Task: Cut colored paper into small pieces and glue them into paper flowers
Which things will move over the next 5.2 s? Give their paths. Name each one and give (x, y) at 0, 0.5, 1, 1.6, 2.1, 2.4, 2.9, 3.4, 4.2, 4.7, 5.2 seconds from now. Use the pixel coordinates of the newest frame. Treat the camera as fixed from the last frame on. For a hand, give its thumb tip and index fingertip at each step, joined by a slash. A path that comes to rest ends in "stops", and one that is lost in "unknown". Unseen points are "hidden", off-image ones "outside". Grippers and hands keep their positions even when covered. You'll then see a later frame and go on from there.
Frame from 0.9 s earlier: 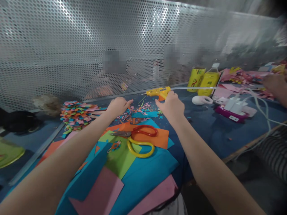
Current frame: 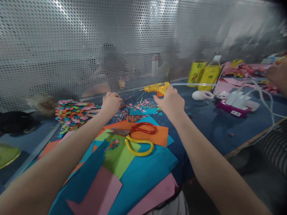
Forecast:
yellow hot glue gun: (158, 88) (158, 89) (158, 89) (158, 89) (158, 89) (158, 90) (157, 91) (147, 91) (136, 99) (140, 97) (145, 94)
left hand: (121, 102)/(123, 101) (130, 105)/(130, 106) (131, 107)/(130, 102) (120, 105)/(120, 85) unknown
right hand: (155, 96)/(166, 91) (155, 96)/(167, 91) (155, 96)/(166, 92) (155, 96)/(166, 92) (155, 95)/(166, 92) (155, 96)/(166, 93) (154, 96)/(165, 93) (140, 95)/(144, 99) (133, 101)/(132, 102) unknown

